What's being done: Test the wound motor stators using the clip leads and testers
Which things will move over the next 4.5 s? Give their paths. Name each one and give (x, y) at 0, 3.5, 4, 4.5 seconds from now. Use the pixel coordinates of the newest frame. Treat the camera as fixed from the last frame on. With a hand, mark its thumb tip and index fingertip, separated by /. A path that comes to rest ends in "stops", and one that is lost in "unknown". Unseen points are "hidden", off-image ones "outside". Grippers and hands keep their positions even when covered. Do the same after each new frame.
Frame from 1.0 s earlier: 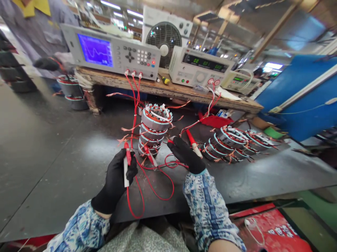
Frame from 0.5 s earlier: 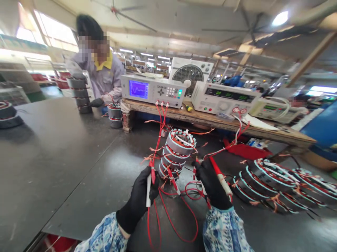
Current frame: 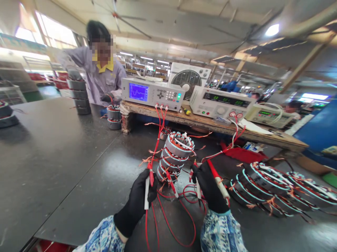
red and white clip lead: (148, 185) (140, 159) (140, 159) (136, 186)
red and white clip lead: (197, 182) hidden (199, 172) (187, 188)
left hand: (152, 169)/(151, 181) (146, 160)/(144, 165) (145, 159)/(143, 166) (141, 169)/(138, 174)

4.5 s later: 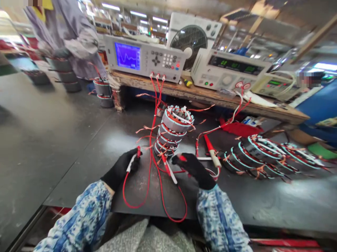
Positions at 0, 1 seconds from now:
red and white clip lead: (134, 160) (137, 148)
left hand: (138, 145)/(135, 149) (138, 140)/(138, 142)
right hand: (174, 156)/(174, 160) (184, 159)/(181, 155)

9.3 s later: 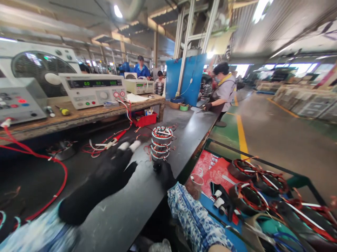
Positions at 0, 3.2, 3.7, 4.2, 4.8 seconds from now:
long red test probe: (115, 140) (133, 158) (95, 179) outside outside
red and white clip lead: (101, 145) (130, 179) (61, 217) outside outside
left hand: (138, 156)/(146, 142) (129, 195)/(134, 185) (81, 214)/(75, 222) unknown
right hand: (156, 159)/(156, 164) (150, 180)/(151, 165) (117, 193)/(113, 193) (95, 228)/(88, 217) (70, 233)/(60, 225)

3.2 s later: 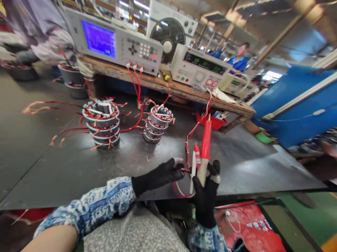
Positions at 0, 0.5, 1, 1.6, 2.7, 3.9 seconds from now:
long red test probe: (205, 148) (181, 141) (133, 159) (123, 149) (163, 154) (169, 139)
red and white clip lead: (194, 162) (136, 143) (121, 152) (98, 167) (145, 147) (150, 149)
left hand: (182, 171)/(184, 166) (139, 151)/(135, 151) unknown
right hand: (196, 174)/(204, 164) (177, 162)/(171, 159) (148, 168)/(146, 157) (138, 157)/(135, 147) (169, 166)/(171, 162) (178, 151)/(178, 148)

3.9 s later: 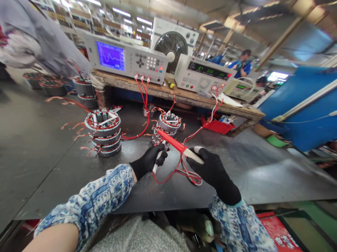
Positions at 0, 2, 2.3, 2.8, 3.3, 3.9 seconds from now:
red and white clip lead: hidden hidden (127, 137) (131, 163) (122, 165) (102, 154)
red and white clip lead: hidden hidden (138, 157) (138, 157) (138, 157) (148, 164)
red and white clip lead: hidden hidden (130, 126) (130, 126) (132, 137) (134, 155)
long red test probe: (179, 146) (214, 168) stops
red and white clip lead: (159, 155) (221, 188) stops
left hand: (164, 146)/(168, 149) (155, 140)/(154, 141) (153, 156)/(155, 152) (131, 166)/(132, 160) (121, 166)/(115, 157) (103, 157)/(107, 154)
right hand: (189, 158)/(189, 156) (150, 152)/(151, 148) (159, 164)/(152, 172) (159, 154)/(158, 150) unknown

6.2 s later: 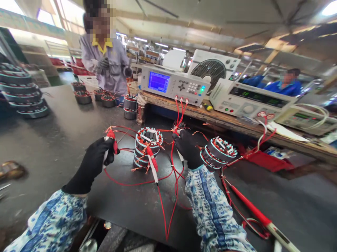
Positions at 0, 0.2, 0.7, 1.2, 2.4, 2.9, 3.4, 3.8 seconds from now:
red and white clip lead: (108, 143) (109, 144) (107, 145) (104, 148) (107, 145) (107, 145) (111, 156) (115, 166)
red and white clip lead: (152, 165) (152, 165) (152, 165) (152, 165) (152, 165) (152, 165) (152, 165) (154, 179)
red and white clip lead: (178, 143) (178, 144) (179, 145) (171, 155) (174, 154) (174, 157) (174, 168) (170, 200)
left hand: (113, 138)/(113, 152) (112, 138)/(113, 153) (113, 138)/(112, 153) (115, 146)/(114, 157) (113, 139)/(112, 154) (113, 138)/(112, 154) unknown
right hand: (174, 133)/(175, 137) (174, 133)/(175, 138) (173, 134)/(174, 139) (159, 149)/(163, 152) (172, 142)/(173, 150) (173, 144)/(174, 153) (161, 153)/(168, 162) (148, 181)/(153, 185)

